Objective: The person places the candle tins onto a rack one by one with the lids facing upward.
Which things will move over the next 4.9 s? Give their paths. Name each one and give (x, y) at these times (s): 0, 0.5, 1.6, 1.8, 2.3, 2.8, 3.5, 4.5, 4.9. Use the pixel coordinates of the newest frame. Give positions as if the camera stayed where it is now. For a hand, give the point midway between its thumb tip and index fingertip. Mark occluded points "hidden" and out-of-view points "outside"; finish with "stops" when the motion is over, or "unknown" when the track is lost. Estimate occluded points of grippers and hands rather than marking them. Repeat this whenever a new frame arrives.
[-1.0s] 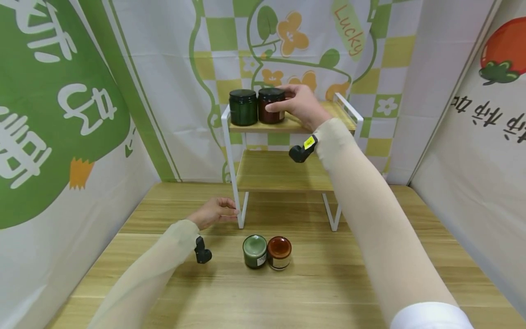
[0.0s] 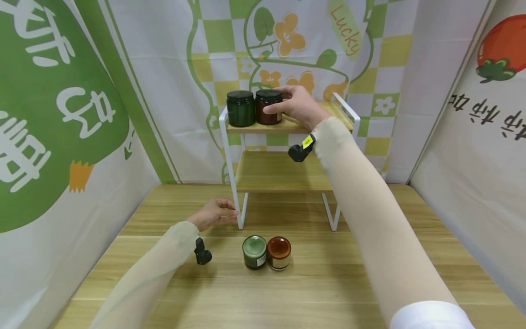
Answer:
right hand: (261, 101) (275, 83) (288, 191) (286, 212) (280, 238) (276, 245) (272, 248) stops

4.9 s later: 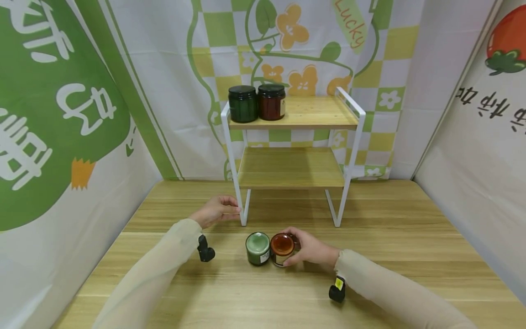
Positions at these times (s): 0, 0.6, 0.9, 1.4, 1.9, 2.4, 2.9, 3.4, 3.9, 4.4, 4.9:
amber candle jar with silver lid: (283, 249) (286, 243) (289, 231) (294, 221) (295, 222) (296, 221) (296, 224) stops
right hand: (272, 247) (275, 239) (279, 227) (285, 216) stops

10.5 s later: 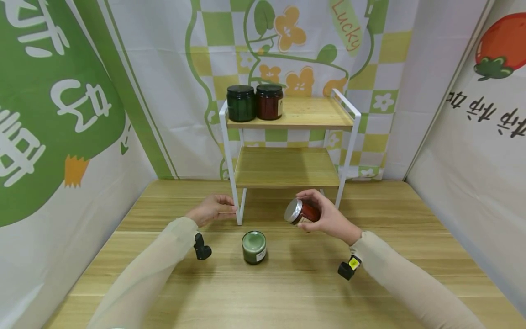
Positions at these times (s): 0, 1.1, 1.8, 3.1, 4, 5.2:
amber candle jar with silver lid: (302, 214) (301, 215) (300, 216) (300, 214) (302, 191) (306, 96)
right hand: (289, 209) (290, 211) (291, 211) (292, 209) (295, 185) (301, 89)

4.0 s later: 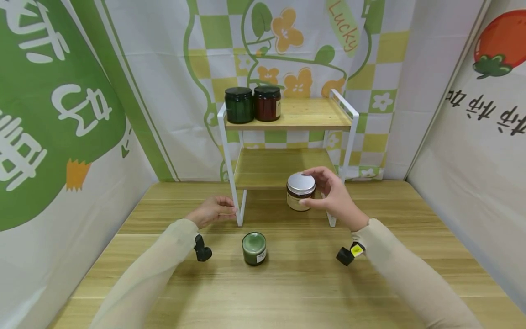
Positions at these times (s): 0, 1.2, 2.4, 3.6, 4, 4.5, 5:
amber candle jar with silver lid: (301, 192) (304, 97) (298, 99) (295, 104) stops
right hand: (294, 186) (298, 90) (291, 93) (289, 97) (288, 97) (291, 87) (308, 81)

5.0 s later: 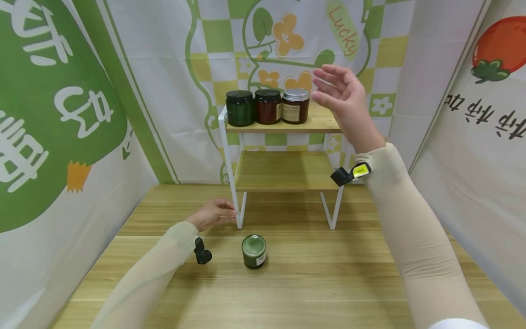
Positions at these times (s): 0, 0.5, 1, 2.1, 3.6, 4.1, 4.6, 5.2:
light green candle jar with black lid: (254, 251) (254, 251) (254, 251) (254, 251) (266, 235) (281, 218) (293, 207) (305, 184)
right hand: (308, 84) (286, 150) (265, 214) (249, 248) (257, 230) (272, 213) (282, 200) (296, 178)

